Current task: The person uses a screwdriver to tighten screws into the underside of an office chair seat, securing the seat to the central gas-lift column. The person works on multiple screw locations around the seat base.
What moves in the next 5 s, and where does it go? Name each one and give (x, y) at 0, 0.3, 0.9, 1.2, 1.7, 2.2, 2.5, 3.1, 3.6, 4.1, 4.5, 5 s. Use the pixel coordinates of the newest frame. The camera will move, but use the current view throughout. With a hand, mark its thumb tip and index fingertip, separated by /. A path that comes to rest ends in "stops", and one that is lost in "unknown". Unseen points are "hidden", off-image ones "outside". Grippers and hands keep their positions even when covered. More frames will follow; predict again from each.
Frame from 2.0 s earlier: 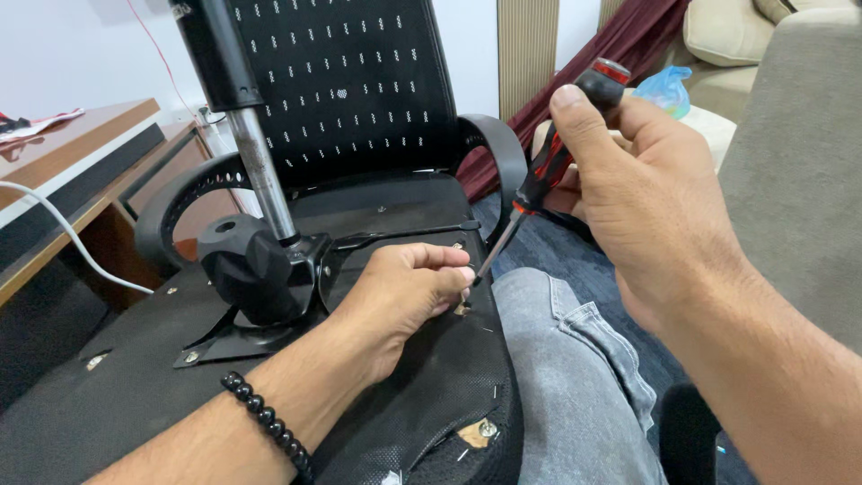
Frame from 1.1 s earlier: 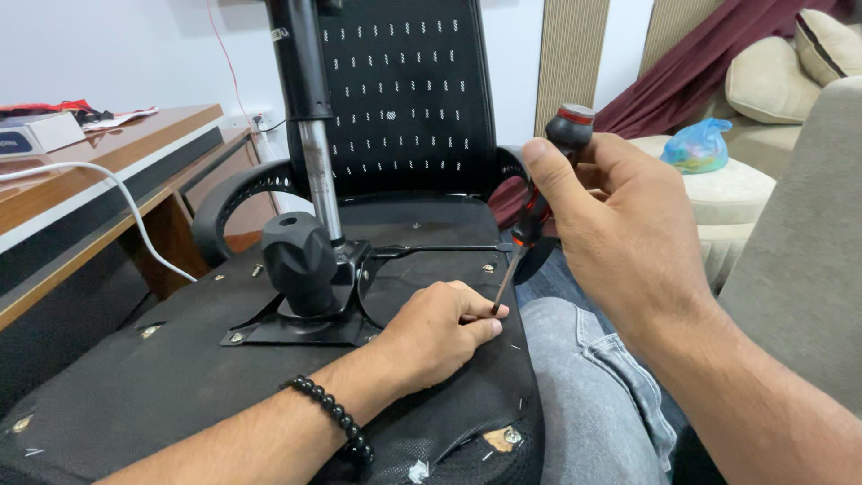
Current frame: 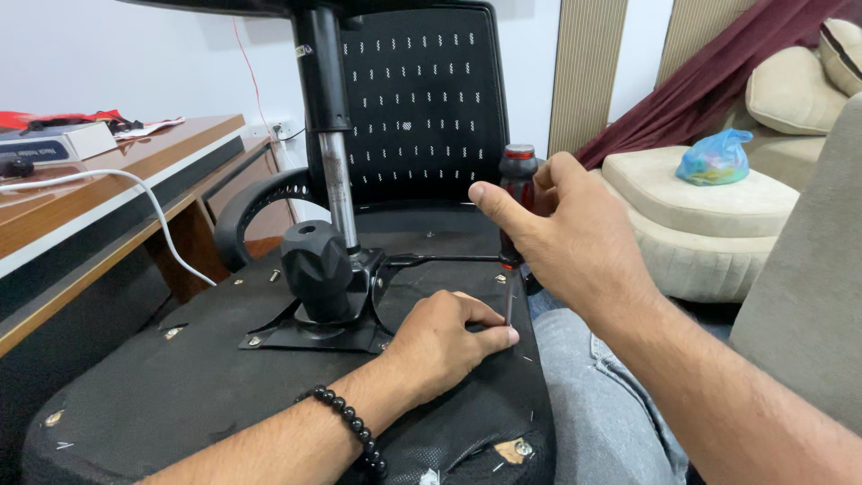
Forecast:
red and black screwdriver: (513, 226) (499, 217) (515, 216) (470, 236) (482, 219) (488, 226) (467, 234) (484, 229) (503, 220) (511, 224) (494, 235) (496, 231)
left hand: (509, 341)/(498, 334) (509, 334)/(500, 331) (512, 336)/(499, 330) (512, 335)/(500, 330) (511, 330)/(502, 335) (512, 321)/(502, 327) (507, 322)/(490, 339) (514, 335)/(501, 329) stops
right hand: (485, 194)/(531, 204) (482, 221)/(484, 216) (484, 223)/(491, 239) (452, 255)/(489, 251) (467, 223)/(476, 224) (449, 238)/(467, 253) (444, 255)/(471, 255) (473, 242)/(474, 246) (488, 229)/(485, 216) (483, 246)/(496, 233) (486, 260)/(494, 245) (486, 262)/(490, 241)

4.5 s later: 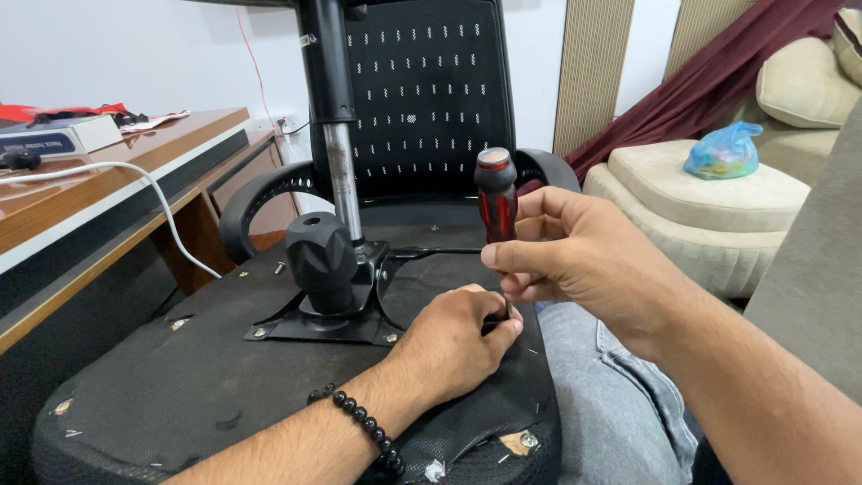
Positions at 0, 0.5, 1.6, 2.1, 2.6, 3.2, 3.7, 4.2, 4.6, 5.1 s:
red and black screwdriver: (500, 226) (502, 223) (518, 225) (521, 225) (519, 226) (513, 224) (529, 234) (480, 210) (427, 218) (401, 221)
left hand: (518, 326)/(509, 329) (516, 324)/(507, 329) (520, 329)/(503, 328) (518, 330)/(505, 327) (519, 328)/(506, 326) (518, 327)/(505, 325) (525, 325)/(512, 315) (436, 326)/(447, 302) (273, 292)/(285, 294) (304, 307)/(291, 288)
right hand: (492, 252)/(500, 236) (492, 254)/(496, 233) (489, 244)/(501, 241) (487, 243)/(523, 242) (492, 248)/(502, 240) (497, 248)/(500, 241) (492, 253)/(517, 254) (456, 229)/(466, 222) (396, 236)/(404, 223) (377, 234)/(387, 219)

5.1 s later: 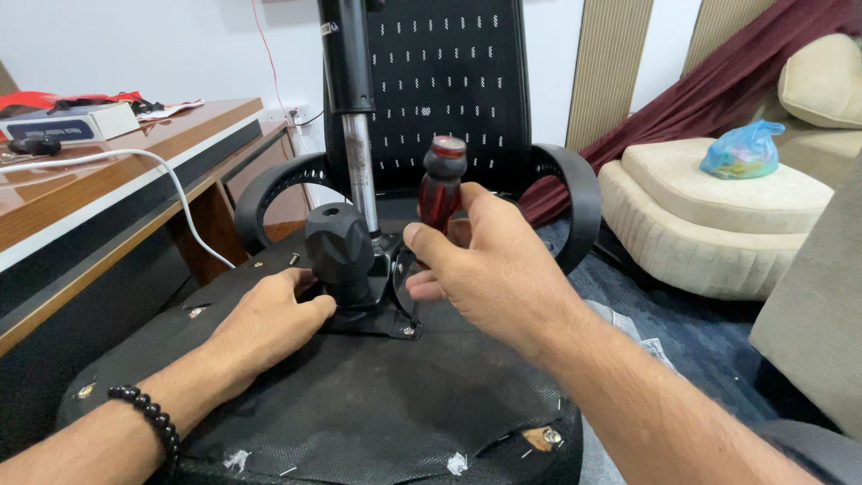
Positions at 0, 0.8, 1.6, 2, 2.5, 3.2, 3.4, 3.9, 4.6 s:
red and black screwdriver: (435, 213) (428, 201) (384, 205) (402, 199) (421, 227) (397, 225) (397, 226) (336, 155) (403, 222)
left hand: (326, 299)/(311, 279) (356, 311)/(324, 316) (415, 304)/(403, 308) (415, 318)/(411, 308) (418, 319)/(411, 309) (415, 304)/(401, 327) (417, 308)/(395, 335) (396, 314)/(376, 334) (411, 316)/(402, 312)
right hand: (413, 226)/(419, 211) (400, 212)/(410, 214) (382, 216)/(382, 212) (374, 181)/(398, 196) (397, 101)/(399, 134) (395, 112)/(380, 161) (388, 113)/(373, 156) (295, 128)/(309, 158) (381, 109)/(394, 141)

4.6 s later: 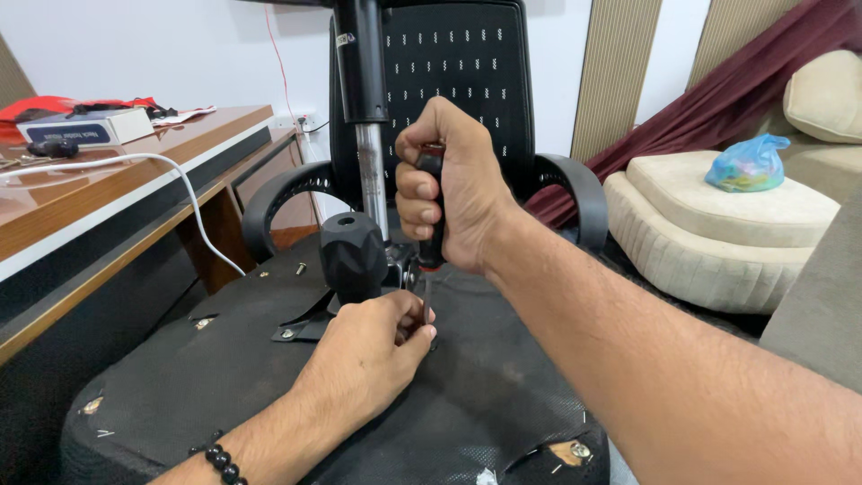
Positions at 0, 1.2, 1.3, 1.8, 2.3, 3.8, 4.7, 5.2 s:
red and black screwdriver: (431, 236) (420, 238) (422, 235) (405, 234) (446, 229) (397, 143) (411, 200) (419, 233)
left hand: (433, 328)/(422, 324) (433, 329)/(424, 324) (433, 328)/(426, 323) (428, 326)/(420, 331) (434, 322)/(428, 317) (424, 323)/(412, 346) (431, 323)/(408, 340) (438, 314)/(424, 328)
right hand: (413, 127)/(424, 157) (371, 106)/(411, 164) (375, 97)/(425, 158) (366, 110)/(391, 173) (424, 112)/(454, 165) (371, 110)/(369, 140) (332, 131)/(347, 193) (366, 73)/(420, 147)

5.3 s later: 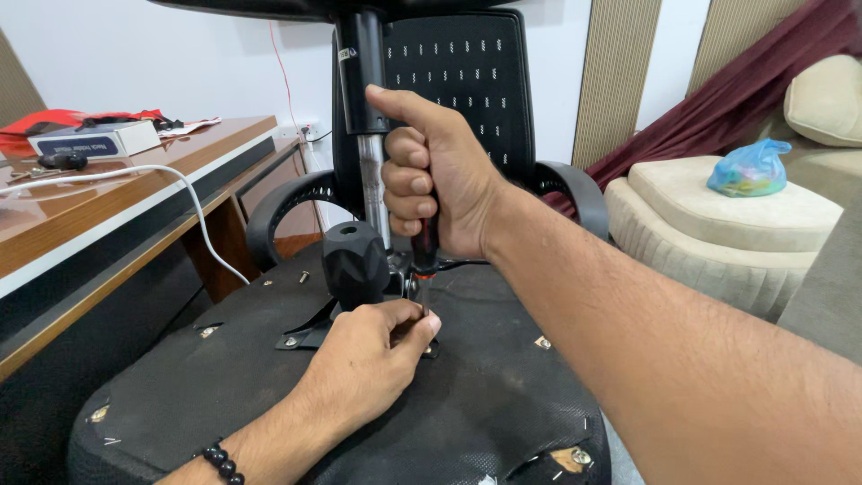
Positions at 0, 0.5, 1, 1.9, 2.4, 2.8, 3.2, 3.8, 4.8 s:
red and black screwdriver: (426, 240) (428, 247) (418, 255) (400, 271) (421, 260) (430, 252) (440, 243) (438, 239) (421, 172)
left hand: (438, 322)/(428, 331) (441, 324)/(420, 342) (417, 333)/(407, 343) (434, 328)/(419, 342) (437, 328)/(424, 340) (434, 333)/(416, 341) (439, 330)/(433, 320) (441, 328)/(427, 336) (438, 339)/(417, 345)
right hand: (382, 86)/(433, 156) (398, 96)/(398, 161) (344, 159)/(361, 187) (351, 147)/(361, 191) (411, 132)/(405, 162) (319, 120)/(346, 190) (406, 76)/(431, 157) (397, 103)/(411, 155) (385, 132)/(387, 192)

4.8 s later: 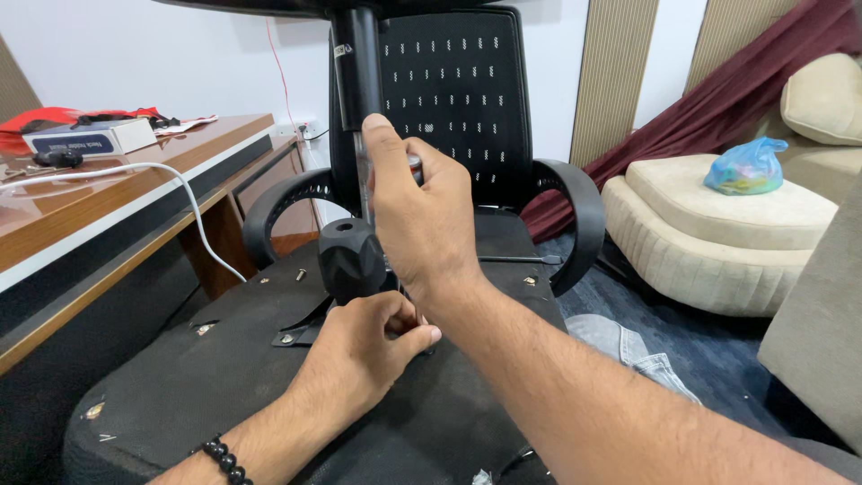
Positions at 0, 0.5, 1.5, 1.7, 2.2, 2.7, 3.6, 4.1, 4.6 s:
red and black screwdriver: (414, 168) (414, 243) (421, 297) (412, 273) (411, 238) (418, 238) (396, 246) (420, 285) (424, 296)
right hand: (377, 128)/(379, 188) (383, 146)/(396, 188) (423, 120)/(404, 194) (385, 135)/(385, 183) (398, 131)/(377, 184) (412, 127)/(414, 177) (365, 134)/(387, 173) (423, 118)/(402, 176) (416, 131)/(420, 170)

